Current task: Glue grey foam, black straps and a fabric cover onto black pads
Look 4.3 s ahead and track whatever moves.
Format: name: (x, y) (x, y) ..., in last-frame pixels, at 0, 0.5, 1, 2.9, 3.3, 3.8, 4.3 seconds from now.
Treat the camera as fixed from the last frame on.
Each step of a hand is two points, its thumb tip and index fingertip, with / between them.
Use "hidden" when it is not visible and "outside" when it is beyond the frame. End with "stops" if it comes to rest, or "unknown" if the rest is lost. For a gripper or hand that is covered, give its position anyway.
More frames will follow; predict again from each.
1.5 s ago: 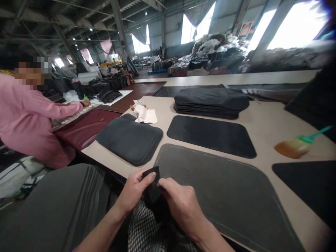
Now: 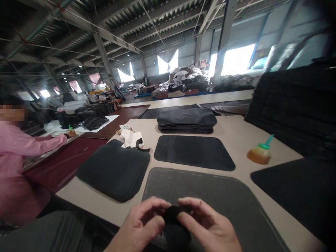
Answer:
black fabric strap: (176, 225) (166, 241) (163, 248) (246, 237) (239, 229) (233, 227) (232, 225)
left hand: (164, 218)/(171, 209) (155, 218)/(162, 218) (164, 216)/(166, 225) (228, 185)/(224, 187) (225, 181)/(221, 182) (214, 176)/(213, 177) (215, 177)/(214, 176)
right hand: (178, 212)/(177, 204) (174, 218)/(173, 218) (254, 245)/(239, 243) outside outside/(245, 241) outside/(249, 235) outside/(249, 235)

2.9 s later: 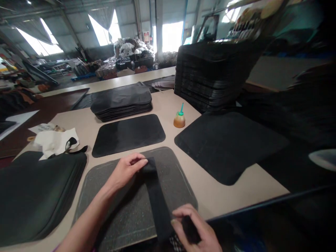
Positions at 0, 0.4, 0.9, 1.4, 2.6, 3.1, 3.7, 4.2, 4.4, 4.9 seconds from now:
black fabric strap: (158, 201) (152, 198) (157, 191) (156, 190) (157, 190) (157, 189) (154, 187) stops
black fabric strap: (190, 229) (174, 220) (175, 212) (173, 212) (168, 220) (164, 227) (157, 240) outside (88, 251) (98, 232)
left hand: (147, 161)/(147, 163) (138, 162)/(139, 163) (147, 152)/(147, 153) (148, 153)/(148, 152) (150, 165)/(149, 159) (151, 161)/(153, 155) (131, 188)/(141, 176) (86, 230)/(91, 228) (73, 209)/(79, 210) (88, 180)/(90, 182)
right hand: (175, 217)/(174, 209) (161, 218)/(160, 201) (167, 208)/(164, 193) (166, 209)/(164, 193) (176, 224)/(164, 213) (177, 229)/(159, 216) (148, 224)/(142, 213) outside/(92, 240) outside outside/(107, 234)

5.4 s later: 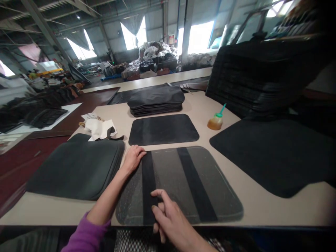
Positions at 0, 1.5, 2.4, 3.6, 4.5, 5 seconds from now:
black fabric strap: (149, 186) (143, 188) (146, 187) (158, 181) stops
black printed fabric cover: (273, 154) (273, 154) (273, 154) (271, 151) (224, 186) (219, 170)
left hand: (145, 152)/(145, 153) (147, 163)/(146, 159) (148, 164)/(148, 157) (215, 182)/(213, 171) (232, 188)/(218, 171) (194, 181)/(182, 163)
right hand: (153, 205)/(151, 197) (148, 213)/(147, 213) (152, 241)/(144, 216) (287, 191)/(276, 188) (302, 174)/(315, 172) outside

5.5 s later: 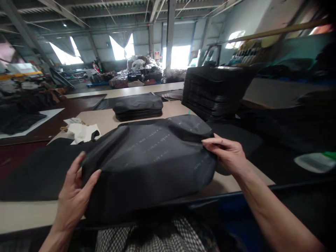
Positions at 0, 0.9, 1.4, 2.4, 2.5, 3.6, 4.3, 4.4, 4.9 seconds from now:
black printed fabric cover: (150, 167) (147, 171) (147, 172) (148, 172) (148, 172) (149, 172) (152, 176) stops
right hand: (205, 143)/(204, 135) (181, 167)/(179, 161) (182, 170)/(181, 164) (182, 170)/(181, 165) (182, 170)/(181, 165) (183, 170)/(182, 165) (182, 173)/(183, 166) stops

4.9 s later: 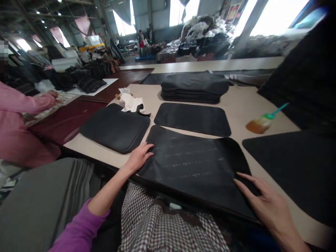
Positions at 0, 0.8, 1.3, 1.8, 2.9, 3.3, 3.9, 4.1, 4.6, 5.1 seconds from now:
left hand: (153, 153)/(154, 145) (155, 157)/(157, 149) (164, 156)/(162, 143) (162, 157)/(161, 144) (163, 156)/(161, 143) (164, 156)/(161, 143) (163, 157)/(163, 144) (163, 157)/(162, 144) (163, 158)/(163, 144) (189, 160)/(187, 141)
right hand: (239, 184)/(239, 175) (251, 195)/(233, 176) (254, 194)/(243, 181) (249, 168)/(250, 163) (250, 163)/(249, 166) (249, 162)/(249, 166) (249, 161)/(249, 165) (249, 161)/(250, 165) (245, 163)/(234, 153) (227, 160)/(229, 152)

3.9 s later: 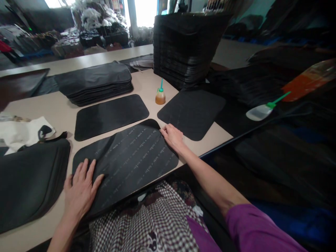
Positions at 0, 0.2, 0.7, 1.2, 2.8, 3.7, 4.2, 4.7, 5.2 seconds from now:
black printed fabric cover: (126, 162) (126, 162) (128, 163) (135, 160) (127, 165) (119, 150) (111, 147) (129, 161) (124, 158)
left hand: (100, 175)/(94, 161) (100, 175)/(95, 161) (102, 176)/(95, 161) (122, 161)/(114, 144) (121, 180)/(112, 161) (91, 163)/(82, 150) (93, 158)/(86, 149) (73, 167)/(72, 164) (69, 176)/(75, 176)
right hand: (162, 130)/(164, 132) (162, 130)/(164, 132) (161, 133)/(153, 129) (151, 138)/(151, 130) (142, 165)/(139, 145) unknown

